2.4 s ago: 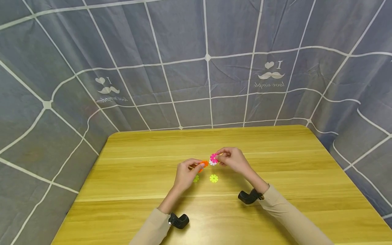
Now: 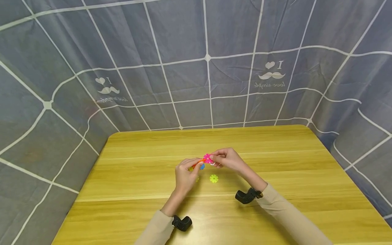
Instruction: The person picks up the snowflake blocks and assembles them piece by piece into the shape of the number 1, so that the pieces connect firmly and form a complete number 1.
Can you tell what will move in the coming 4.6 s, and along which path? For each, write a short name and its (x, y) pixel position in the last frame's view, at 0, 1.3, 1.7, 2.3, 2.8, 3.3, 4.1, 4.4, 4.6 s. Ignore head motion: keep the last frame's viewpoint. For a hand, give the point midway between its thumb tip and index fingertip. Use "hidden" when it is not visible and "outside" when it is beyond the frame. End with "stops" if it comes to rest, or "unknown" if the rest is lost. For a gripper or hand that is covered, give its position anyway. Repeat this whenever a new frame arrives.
yellow snowflake block: (214, 178) (214, 178) (214, 178) (214, 178) (214, 178) (214, 176) (215, 162) (213, 157) (212, 156)
right hand: (209, 158) (209, 161) (208, 162) (214, 171) (212, 178) (213, 177) (214, 160) (212, 156) (211, 155)

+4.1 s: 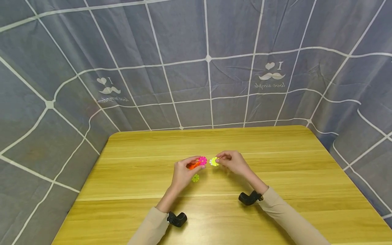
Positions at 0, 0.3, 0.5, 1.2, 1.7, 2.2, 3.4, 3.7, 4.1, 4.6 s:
yellow snowflake block: (215, 161) (213, 157) (212, 156) (211, 158) (212, 157) (212, 157) (212, 155) (211, 156) (209, 158) (205, 159)

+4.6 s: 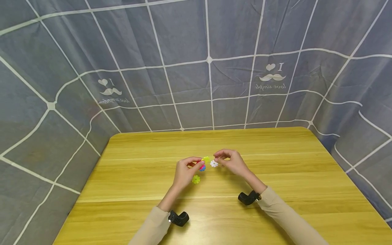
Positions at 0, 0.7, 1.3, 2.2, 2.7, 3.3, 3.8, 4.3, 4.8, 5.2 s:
white snowflake block: (214, 163) (214, 163) (214, 163) (214, 162) (212, 155) stops

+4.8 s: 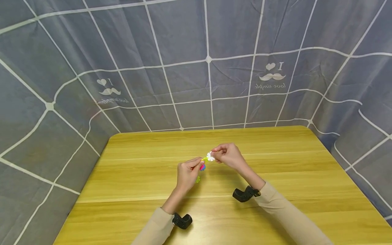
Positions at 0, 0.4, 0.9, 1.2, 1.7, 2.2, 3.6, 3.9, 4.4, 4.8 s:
orange and red snowflake block assembly: hidden hidden hidden hidden (193, 164) (195, 164) (191, 163) (189, 163) (184, 162) (182, 162)
pink snowflake block: (202, 167) (203, 167) (203, 168) (202, 166) (200, 164) (200, 163) (195, 165) (192, 165) (187, 164) (185, 163)
yellow snowflake block: (205, 159) (206, 161) (205, 161) (205, 159) (204, 160) (205, 160) (200, 162) (197, 161) (193, 161) (190, 161)
white snowflake block: (211, 157) (211, 157) (211, 159) (210, 156) (210, 156) (210, 156) (205, 157) (203, 157) (199, 156) (196, 156)
left hand: (202, 161) (203, 162) (203, 162) (202, 160) (203, 161) (207, 159) (205, 159) (202, 158) (197, 158) (195, 158)
right hand: (210, 155) (210, 156) (210, 157) (209, 154) (208, 154) (209, 153) (205, 154) (205, 153) (202, 165) (198, 173)

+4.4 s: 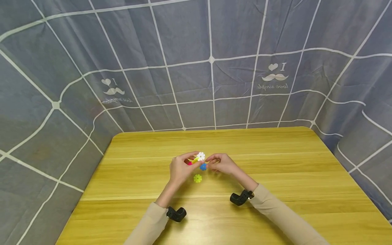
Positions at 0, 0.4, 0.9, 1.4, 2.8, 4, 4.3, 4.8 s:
yellow snowflake block: (198, 178) (198, 178) (197, 178) (198, 178) (209, 155) stops
right hand: (205, 165) (200, 173) (195, 179) (196, 180) (208, 153) stops

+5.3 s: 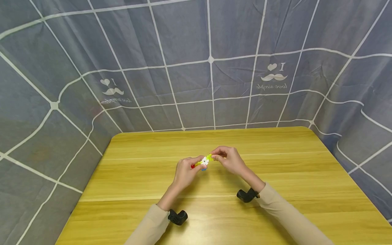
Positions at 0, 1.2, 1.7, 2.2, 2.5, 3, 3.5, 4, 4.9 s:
yellow snowflake block: (198, 163) (198, 161) (199, 162) (198, 161) (196, 161) (195, 163) (192, 162) stops
white snowflake block: (205, 161) (205, 159) (205, 160) (204, 159) (202, 160) (202, 160) (199, 160) (195, 159) (196, 158)
yellow snowflake block: (209, 157) (209, 155) (211, 156) (210, 157) (209, 156) (207, 157) (204, 157) (201, 155) (202, 154)
right hand: (209, 156) (209, 154) (211, 156) (210, 156) (209, 156) (207, 156) (207, 156) (204, 160) (201, 168)

